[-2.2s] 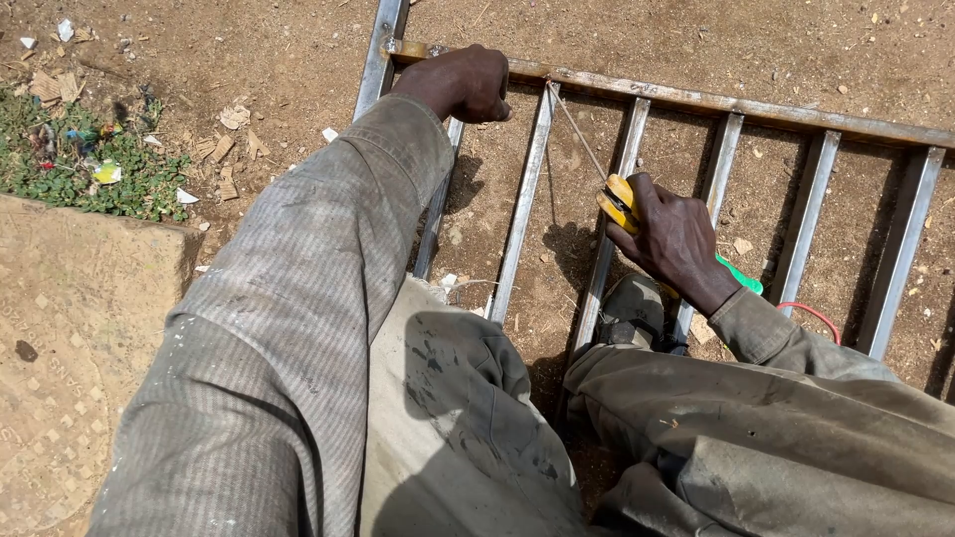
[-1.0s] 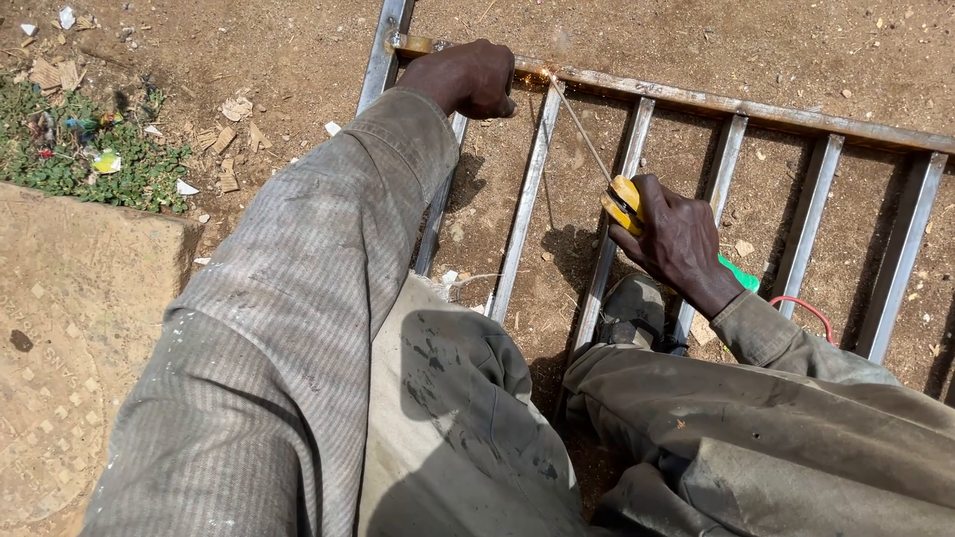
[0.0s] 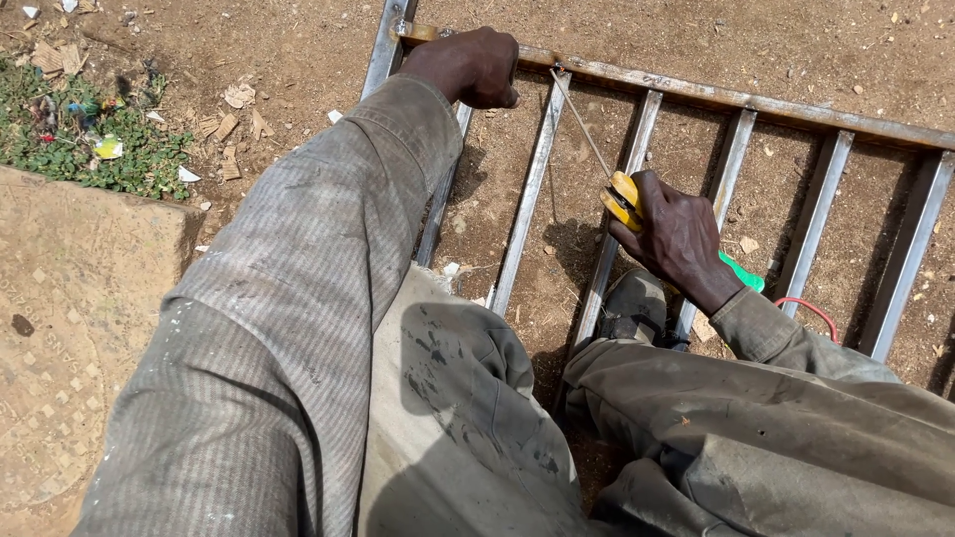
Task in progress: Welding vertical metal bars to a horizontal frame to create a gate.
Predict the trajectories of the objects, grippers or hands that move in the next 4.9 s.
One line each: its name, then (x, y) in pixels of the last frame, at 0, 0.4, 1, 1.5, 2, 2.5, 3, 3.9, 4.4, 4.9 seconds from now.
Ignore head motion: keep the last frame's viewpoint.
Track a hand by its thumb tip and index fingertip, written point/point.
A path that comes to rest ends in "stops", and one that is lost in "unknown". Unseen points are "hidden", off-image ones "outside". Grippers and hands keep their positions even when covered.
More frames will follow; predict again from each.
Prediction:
left hand: (513, 99)/(494, 90) (512, 101)/(497, 93) (513, 101)/(491, 99) (512, 102)/(492, 95) (512, 105)/(496, 89) (513, 101)/(496, 90) (513, 103)/(496, 92) (515, 102)/(492, 90) (515, 105)/(508, 68) (512, 102)/(493, 91)

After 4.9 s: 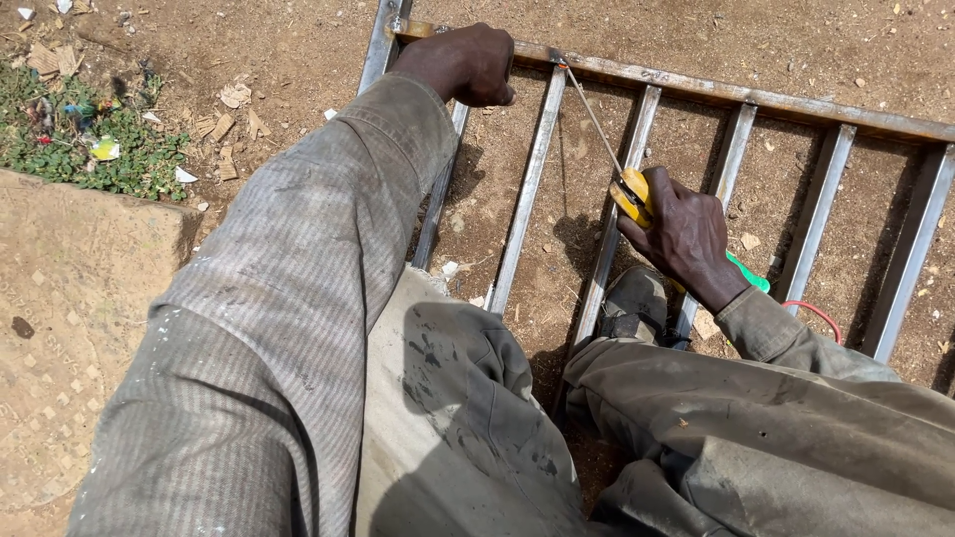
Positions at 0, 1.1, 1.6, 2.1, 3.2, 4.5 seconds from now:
yellow electrode holder with welding rod: (634, 197) (626, 192) (621, 190) (620, 192) (624, 190) (533, 155)
left hand: (510, 98)/(491, 87) (498, 100)/(477, 88) (497, 101)/(477, 86) (499, 101)/(479, 88) (496, 103)/(479, 83) (403, 118)/(379, 104)
right hand: (619, 216)/(648, 185) (610, 211)/(641, 179) (605, 209)/(636, 178) (604, 211)/(633, 181) (608, 210)/(640, 178) (529, 181)/(547, 143)

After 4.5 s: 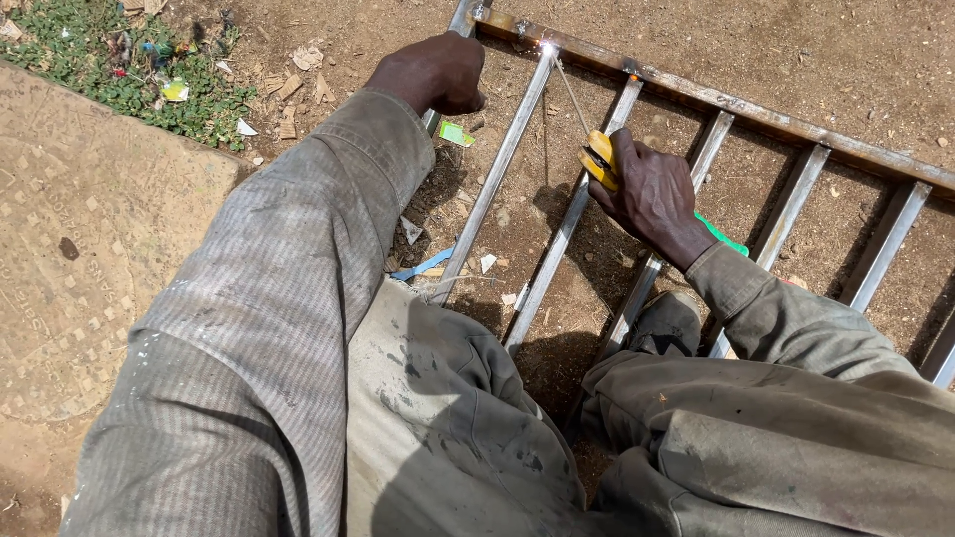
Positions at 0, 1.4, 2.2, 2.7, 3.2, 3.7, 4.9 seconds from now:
yellow electrode holder with welding rod: (601, 161) (704, 203) (635, 174) (606, 151) (606, 156) (600, 157) (602, 163)
left hand: (480, 104)/(459, 87) (541, 104)/(527, 109) (556, 160)/(542, 128) (512, 172)/(499, 146) stops
right hand: (592, 187)/(619, 152) (678, 210)/(720, 192) (618, 190)/(650, 159) (585, 167)/(617, 136) (584, 172)/(622, 149) (585, 177)/(616, 146) (589, 180)/(617, 154)

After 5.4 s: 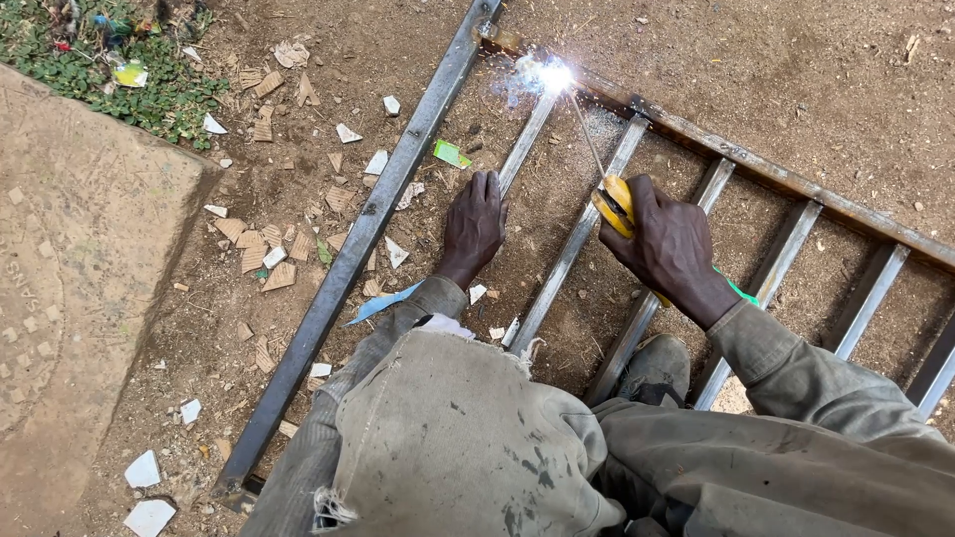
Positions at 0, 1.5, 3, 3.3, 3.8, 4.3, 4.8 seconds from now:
yellow electrode holder with welding rod: (616, 207) (768, 303) stops
left hand: (508, 203)/(493, 177) (509, 207)/(498, 178) (623, 322)/(666, 320) stops
right hand: (601, 226)/(633, 201) (738, 307)/(783, 299) (740, 310)/(780, 302) (736, 312)/(778, 305) (742, 311)/(783, 303) stops

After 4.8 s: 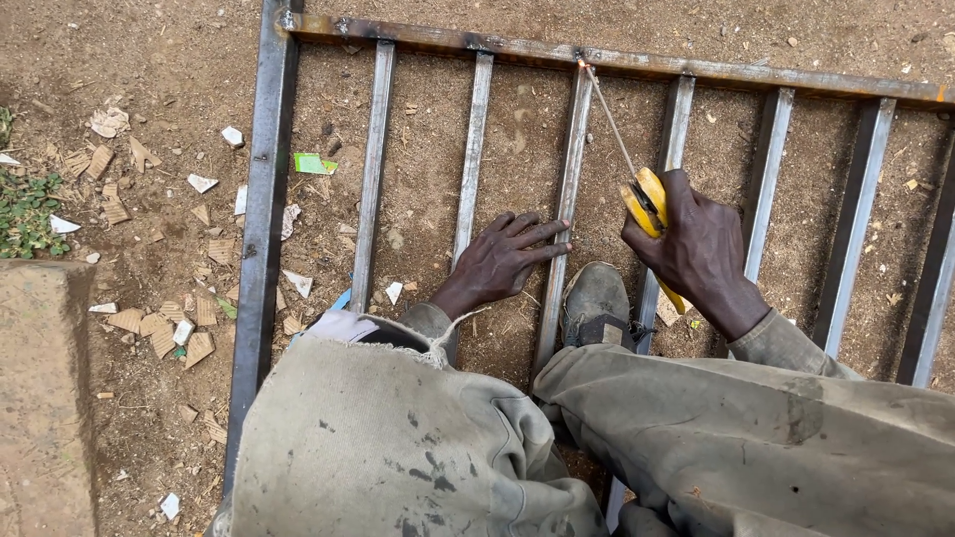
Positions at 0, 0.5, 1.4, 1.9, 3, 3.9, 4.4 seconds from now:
yellow electrode holder with welding rod: (646, 204) (643, 208) (649, 205) (652, 208) (676, 200) (662, 202) (661, 200)
right hand: (625, 216)/(661, 196) (621, 222)/(657, 198) (627, 215)/(663, 197) (635, 214)/(667, 200) (648, 203)/(681, 189) (642, 206)/(672, 191) (641, 206)/(672, 189)

